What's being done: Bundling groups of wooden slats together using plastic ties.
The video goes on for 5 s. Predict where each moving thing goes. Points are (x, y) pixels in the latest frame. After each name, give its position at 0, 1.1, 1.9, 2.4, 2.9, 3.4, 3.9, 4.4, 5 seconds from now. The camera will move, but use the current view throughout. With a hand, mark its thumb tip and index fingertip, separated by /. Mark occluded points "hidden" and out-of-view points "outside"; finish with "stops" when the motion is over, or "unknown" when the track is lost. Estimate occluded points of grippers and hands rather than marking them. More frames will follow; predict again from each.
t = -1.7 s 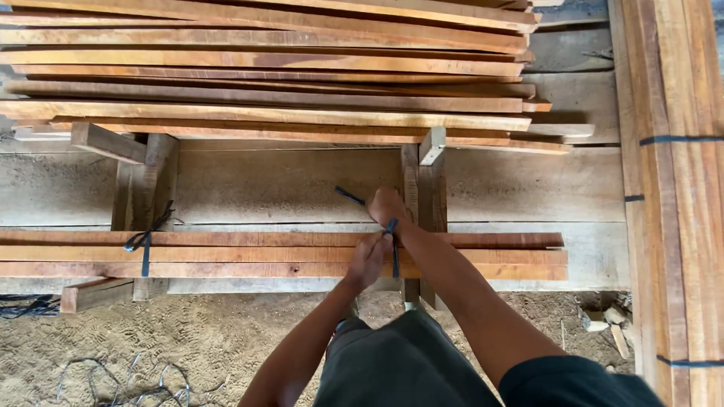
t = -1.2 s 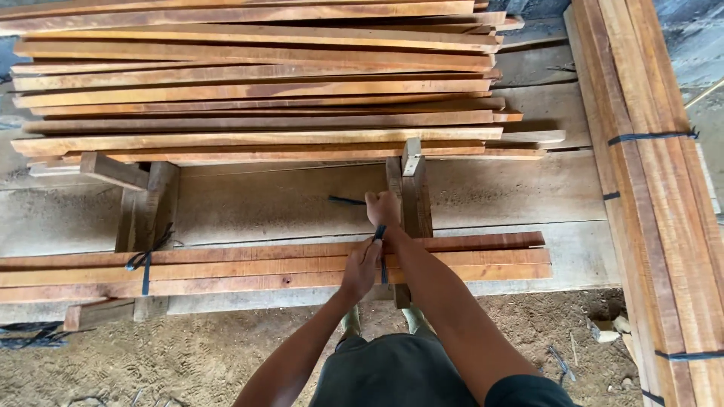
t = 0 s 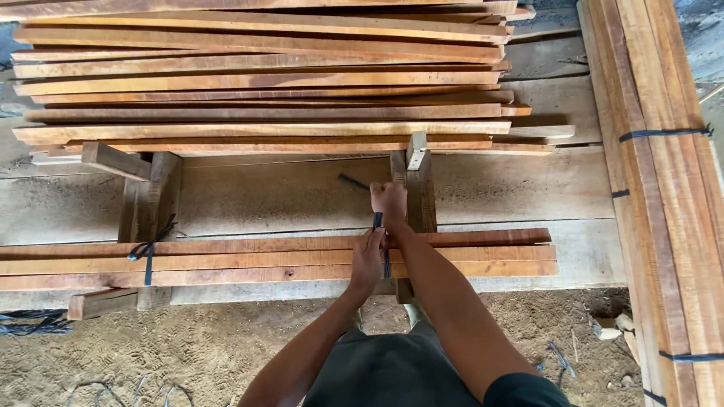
black plastic tie: (379, 226) (374, 216) (379, 219) (385, 218) (393, 241) (386, 243) (386, 235) (390, 237) (399, 235)
left hand: (378, 224)/(381, 246) (370, 213)/(379, 231) (374, 214)/(379, 236) (381, 221)/(380, 241) (382, 212)/(380, 223) (371, 206)/(377, 224) (378, 239)/(376, 245) (380, 228)/(384, 234) (390, 233)/(388, 241)
right hand: (377, 187)/(383, 203) (359, 200)/(366, 204) (366, 201)/(372, 212) (388, 182)/(395, 195) (398, 233)/(405, 244) (402, 254)/(384, 246) (393, 251)/(389, 240) (397, 250)/(395, 252) (405, 241)/(397, 231)

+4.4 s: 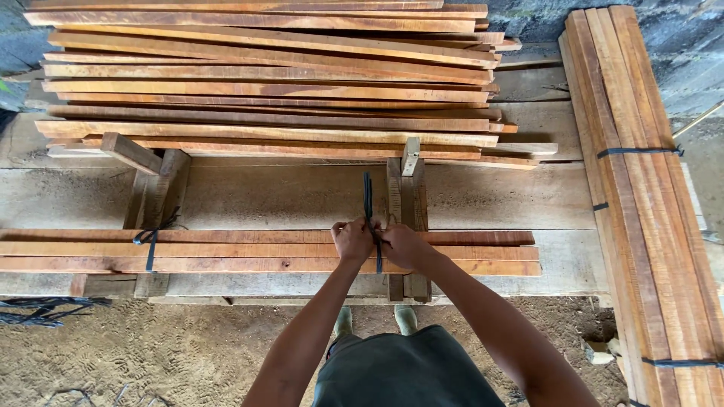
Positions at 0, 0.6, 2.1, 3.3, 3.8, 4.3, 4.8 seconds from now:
left hand: (366, 224)/(370, 231) (374, 228)/(373, 236) (383, 227)/(377, 232) (377, 236)/(362, 234) (377, 236)/(366, 232) (375, 237)/(373, 233) (382, 238)/(376, 236)
right hand: (379, 243)/(379, 246) (386, 232)/(380, 225) (378, 239)/(378, 223) (381, 233)/(381, 233) (380, 230)/(385, 235) (384, 232)/(386, 236) (378, 228)/(381, 236)

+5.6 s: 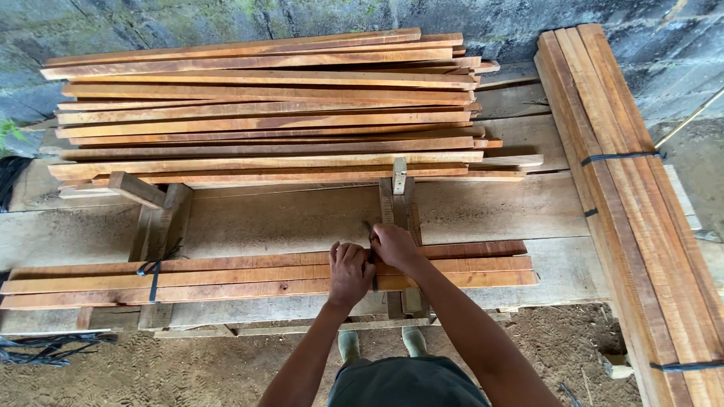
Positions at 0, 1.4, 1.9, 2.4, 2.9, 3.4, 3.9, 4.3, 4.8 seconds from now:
bundle of wooden slats: (267, 276) (267, 276) (267, 276) (270, 278) (267, 277) (262, 272) (275, 270) (284, 261) (278, 236)
black plastic tie: (372, 253) (371, 247) (371, 250) hidden hidden hidden hidden hidden (355, 258)
left hand: (369, 263)/(365, 264) (368, 261)/(369, 267) (366, 257)/(364, 259) (325, 255)/(314, 261) (315, 251)/(309, 257) (285, 279)/(265, 254) (215, 297)/(204, 269) (217, 276)/(216, 253) (210, 234)/(207, 227)
right hand: (375, 239)/(376, 240) (359, 224)/(368, 232) (363, 226)/(370, 233) (351, 234)/(366, 245) (349, 245)/(363, 257) (342, 291)/(357, 255) (348, 293)/(354, 261) (355, 275)/(361, 248) (351, 233)/(363, 212)

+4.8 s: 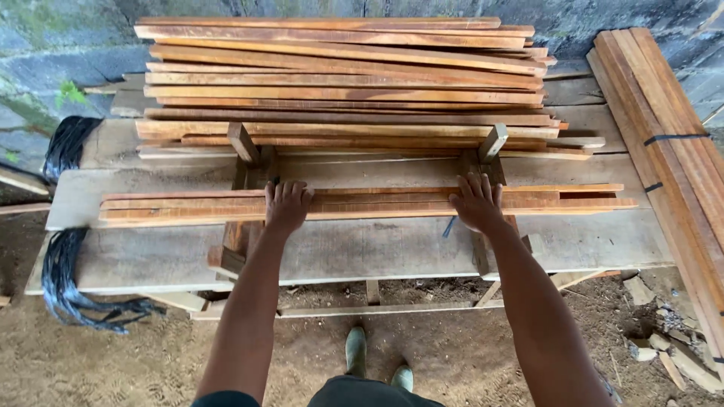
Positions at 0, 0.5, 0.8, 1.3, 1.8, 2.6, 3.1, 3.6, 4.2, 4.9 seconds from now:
black plastic tie: (450, 224) (451, 231) (449, 229) (446, 236) (474, 208) (445, 231) (447, 229) (446, 227) (458, 233) (475, 202)
left hand: (311, 193)/(304, 188) (310, 187)/(304, 191) (307, 187)/(302, 191) (309, 185)/(303, 192) (353, 192)/(348, 200) (297, 205)/(278, 191) (299, 204)/(279, 193) (303, 198)/(284, 194) (446, 226)/(439, 196) (447, 223)/(440, 192)
right hand: (452, 198)/(459, 181) (448, 195)/(456, 184) (446, 192)/(454, 185) (438, 187)/(454, 188) (358, 194)/(370, 200) (442, 194)/(451, 197) (447, 191)/(454, 194) (443, 189)/(451, 192) (448, 192)/(450, 197) (561, 221)/(561, 188)

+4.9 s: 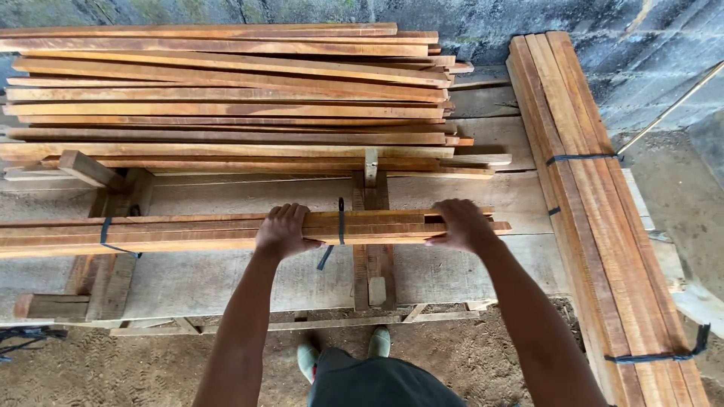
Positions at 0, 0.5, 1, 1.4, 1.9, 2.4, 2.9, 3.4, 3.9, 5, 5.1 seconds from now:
black plastic tie: (340, 224) (339, 229) (342, 208) (342, 206) (342, 207) (338, 227) (339, 228) (335, 228) (332, 225) (275, 235) (267, 235)
left hand: (314, 247)/(304, 214) (352, 250)/(343, 214) (364, 246)/(364, 213) (365, 246)/(364, 213) (364, 245)/(363, 213) (242, 253)/(236, 217) (215, 251)/(211, 214) (217, 254)/(208, 220) (217, 252)/(206, 220) (77, 257)/(60, 225) (81, 258)/(59, 226)
right hand: (429, 244)/(431, 208) (440, 244)/(442, 210) (445, 247)/(444, 213) (411, 248)/(418, 217) (399, 243)/(412, 217) (392, 245)/(405, 215) (334, 260)/(345, 202) (265, 250)/(275, 219) (265, 249)/(276, 219) (136, 255)/(165, 227) (134, 256)/(162, 229)

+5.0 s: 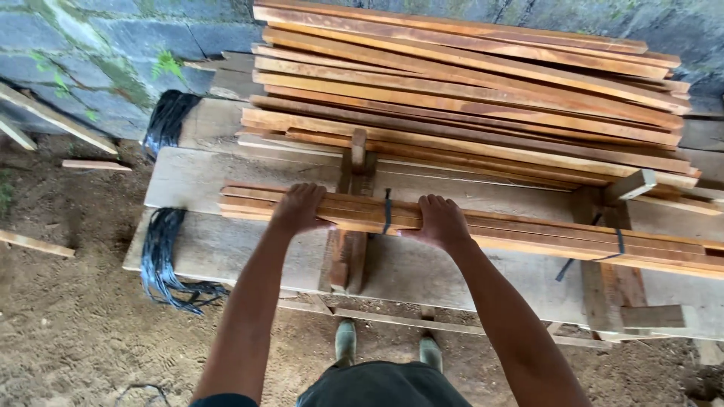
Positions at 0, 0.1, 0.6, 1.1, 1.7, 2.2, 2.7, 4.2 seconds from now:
bundle of wooden slats: (498, 232) (495, 230) (494, 230) (492, 231) (493, 226) (475, 224) (444, 227) (448, 230)
black plastic tie: (620, 242) (614, 240) (607, 238) (605, 239) (605, 232) (581, 232) (502, 262) (486, 261)
left hand: (328, 227)/(321, 195) (332, 229)/(320, 195) (326, 232)/(320, 197) (325, 230)/(318, 196) (324, 228)/(318, 194) (319, 229)/(318, 192) (248, 189)/(252, 188) (199, 198)/(222, 189)
right hand: (404, 235)/(426, 211) (400, 236)/(423, 213) (404, 237)/(424, 212) (401, 239)/(421, 214) (399, 234)/(419, 209) (361, 231)/(383, 204) (333, 233)/(354, 200) (242, 227)/(271, 195)

